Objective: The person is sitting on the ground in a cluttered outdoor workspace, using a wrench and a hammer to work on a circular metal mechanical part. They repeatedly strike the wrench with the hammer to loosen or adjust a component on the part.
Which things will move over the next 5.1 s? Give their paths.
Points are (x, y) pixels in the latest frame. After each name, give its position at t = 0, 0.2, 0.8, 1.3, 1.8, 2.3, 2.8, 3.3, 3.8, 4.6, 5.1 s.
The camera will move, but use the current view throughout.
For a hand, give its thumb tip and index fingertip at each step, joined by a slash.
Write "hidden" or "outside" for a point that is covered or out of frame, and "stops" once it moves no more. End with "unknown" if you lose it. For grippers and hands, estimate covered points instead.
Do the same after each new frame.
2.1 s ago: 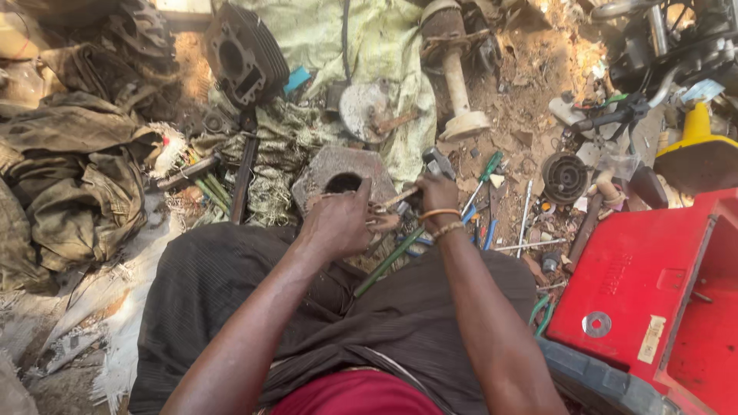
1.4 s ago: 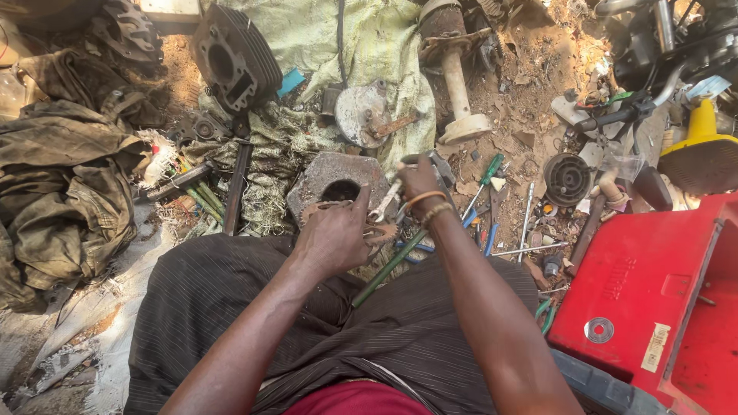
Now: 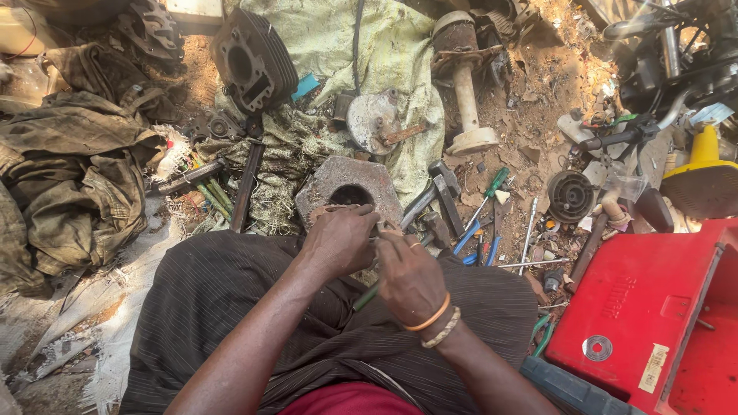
silver open-ended wrench: (383, 231) (396, 240) (411, 233) (411, 235) (400, 237) (407, 235) (402, 230) (394, 225) (378, 206) (387, 239) (394, 262)
left hand: (373, 242)/(372, 221) (372, 243)/(373, 224) (365, 246)/(376, 226) (374, 245)/(377, 225) (392, 246)/(386, 225) (370, 248)/(386, 225) (372, 244)/(385, 223) (363, 240)/(373, 202) (353, 241)/(361, 224) (285, 187)/(297, 173) (334, 218)/(297, 205)
right hand: (383, 257)/(380, 242) (411, 262)/(406, 251) (435, 235)/(431, 235) (437, 247)/(434, 233) (430, 269)/(412, 243) (438, 249)/(426, 238) (407, 214)/(412, 221) (394, 193)/(405, 208) (360, 104)/(372, 112) (409, 194)/(409, 191) (386, 271)/(379, 255)

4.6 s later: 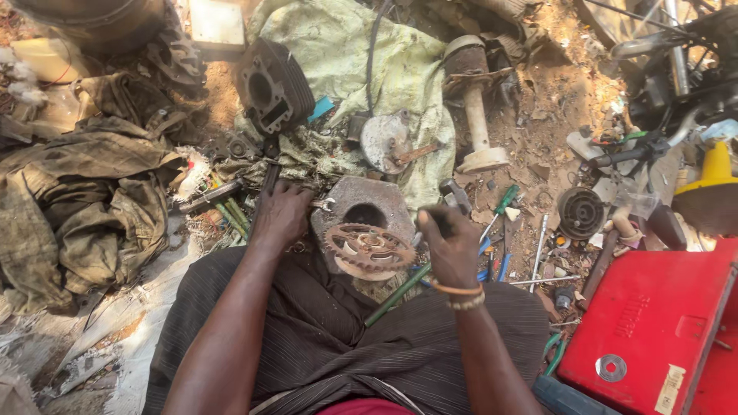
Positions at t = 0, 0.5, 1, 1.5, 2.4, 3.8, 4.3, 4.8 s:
silver open-ended wrench: (398, 260) (404, 283) (418, 297) (400, 286) (378, 268) (400, 218) (388, 217) (377, 277)
rusty sprocket with hub: (369, 248) (371, 254) (368, 254) (370, 227) stops
left hand: (300, 206)/(311, 193) (347, 239)/(312, 225) (345, 235)/(337, 210) (351, 212)/(343, 193) (358, 211)/(351, 193) (354, 216)/(358, 207) (353, 208)/(357, 206) (358, 205)/(359, 203)
right hand: (420, 217)/(421, 214) (397, 292)/(390, 276) (413, 306)/(418, 281) (398, 293)/(401, 275) (369, 276)/(378, 264) (441, 153)/(436, 152) (387, 198)/(394, 184) (387, 293)/(381, 308)

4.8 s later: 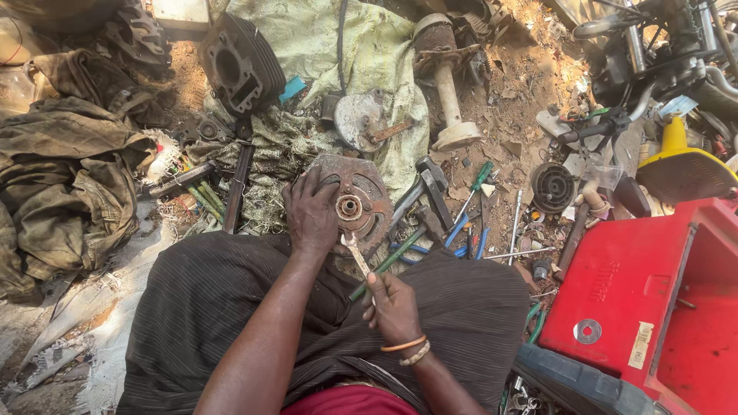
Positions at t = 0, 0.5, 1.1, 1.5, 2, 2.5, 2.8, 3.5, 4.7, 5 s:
silver open-ended wrench: (361, 261) (341, 261) (347, 253) (356, 256) (375, 239) (373, 251) (369, 256) (357, 249) (375, 215) (405, 212)
left hand: (338, 190)/(338, 189) (336, 192)/(338, 187) (336, 189)/(336, 184) (335, 194)/(337, 188) (336, 192)/(336, 188) (339, 191)/(338, 189) (335, 190)/(330, 187) (335, 183)/(328, 159) stops
right hand: (372, 275)/(367, 291) (345, 274)/(333, 283) (345, 264)/(334, 272) (354, 266)/(356, 262) (384, 245)/(385, 252) (374, 262)/(373, 270) (369, 263)/(368, 270) (357, 255)/(357, 259) (395, 209)/(380, 210) (415, 216)/(405, 214)

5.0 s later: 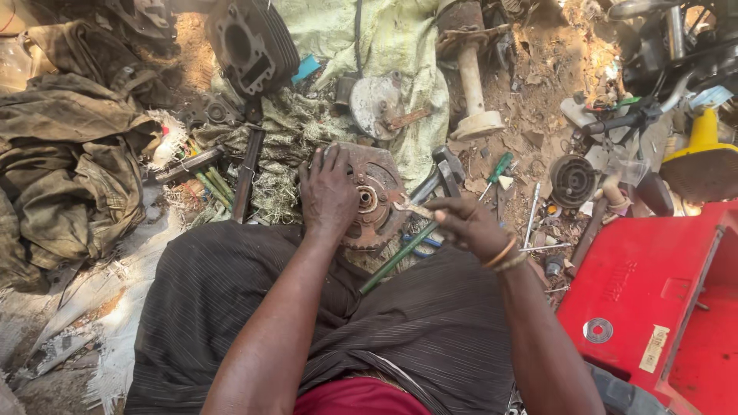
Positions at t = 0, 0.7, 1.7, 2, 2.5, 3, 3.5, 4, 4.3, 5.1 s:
silver open-ended wrench: (421, 211) (353, 249) (383, 235) (389, 227) (397, 214) (395, 215) (387, 213) (389, 238) (375, 238) (369, 253)
rusty sprocket with hub: (364, 201) (364, 199) (361, 207) (361, 204) (363, 201) (364, 203) (362, 211) (358, 210) (352, 210) (351, 205)
left hand: (343, 178)/(339, 151) (346, 177)/(342, 147) (347, 179)/(347, 150) (348, 176)/(341, 150) (351, 185)/(335, 159) (356, 190)/(340, 168) (347, 187)/(325, 177) (342, 176)/(328, 178) (330, 177)/(315, 183) (337, 171)/(317, 164)
right hand: (431, 216)/(420, 212) (355, 247)/(341, 255) (396, 234)/(399, 249) (401, 225)/(403, 226) (409, 210)/(414, 215) (408, 214)/(418, 215) (393, 208)/(401, 205) (394, 228)/(399, 222) (383, 228)/(389, 223) (371, 266)/(369, 266)

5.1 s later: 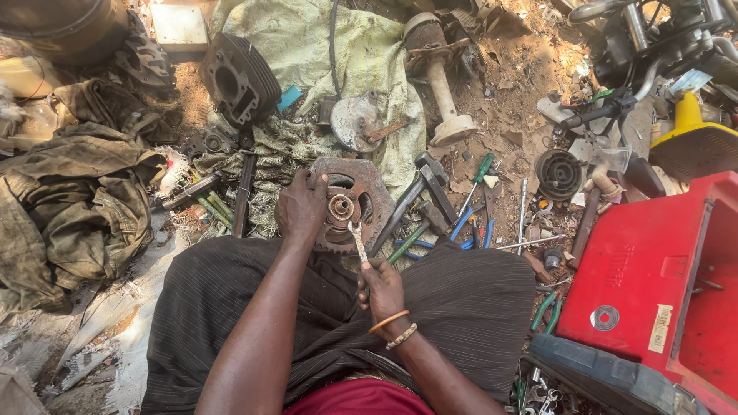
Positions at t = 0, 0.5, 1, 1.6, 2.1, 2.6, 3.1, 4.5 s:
silver open-ended wrench: (362, 251) (361, 244) (376, 201) (346, 188) (360, 245) (367, 235) (372, 185) (365, 182)
left hand: (324, 178)/(307, 175) (323, 177)/(310, 169) (325, 171)/(313, 163) stops
right hand: (364, 262)/(364, 264) (360, 254)/(364, 239) (387, 196)/(386, 193) (363, 201)/(376, 202) (362, 249)/(357, 257) (373, 244)/(376, 249) (367, 98)/(373, 118) (369, 132)/(371, 145)

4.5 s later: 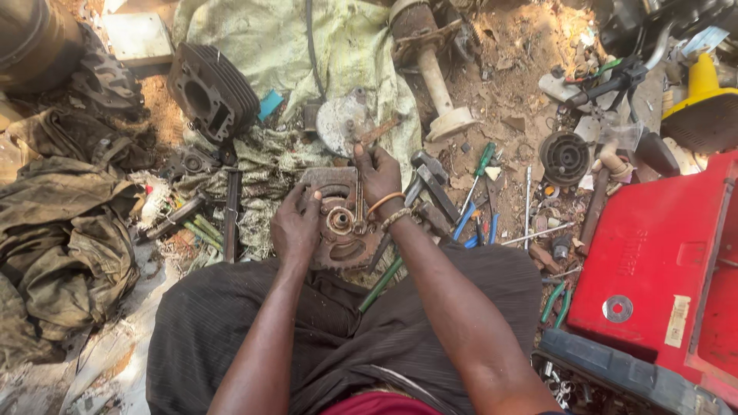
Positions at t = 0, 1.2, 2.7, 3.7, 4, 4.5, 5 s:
silver open-ended wrench: (360, 201) (380, 224) (427, 287) (383, 271) (376, 276) (375, 269) (372, 257)
rusty sprocket with hub: (340, 221) (347, 228) (351, 228) (355, 236) (356, 234) (351, 230) (347, 228)
left hand: (319, 195)/(301, 185) (324, 200)/(310, 191) (312, 231)/(313, 233) (330, 260)/(337, 255) stops
right hand: (359, 149)/(363, 160) (368, 228)/(371, 221) (463, 268)/(449, 263) (391, 282)/(395, 269) (379, 287)/(383, 273) (375, 280)/(380, 259) (371, 269)/(379, 251)

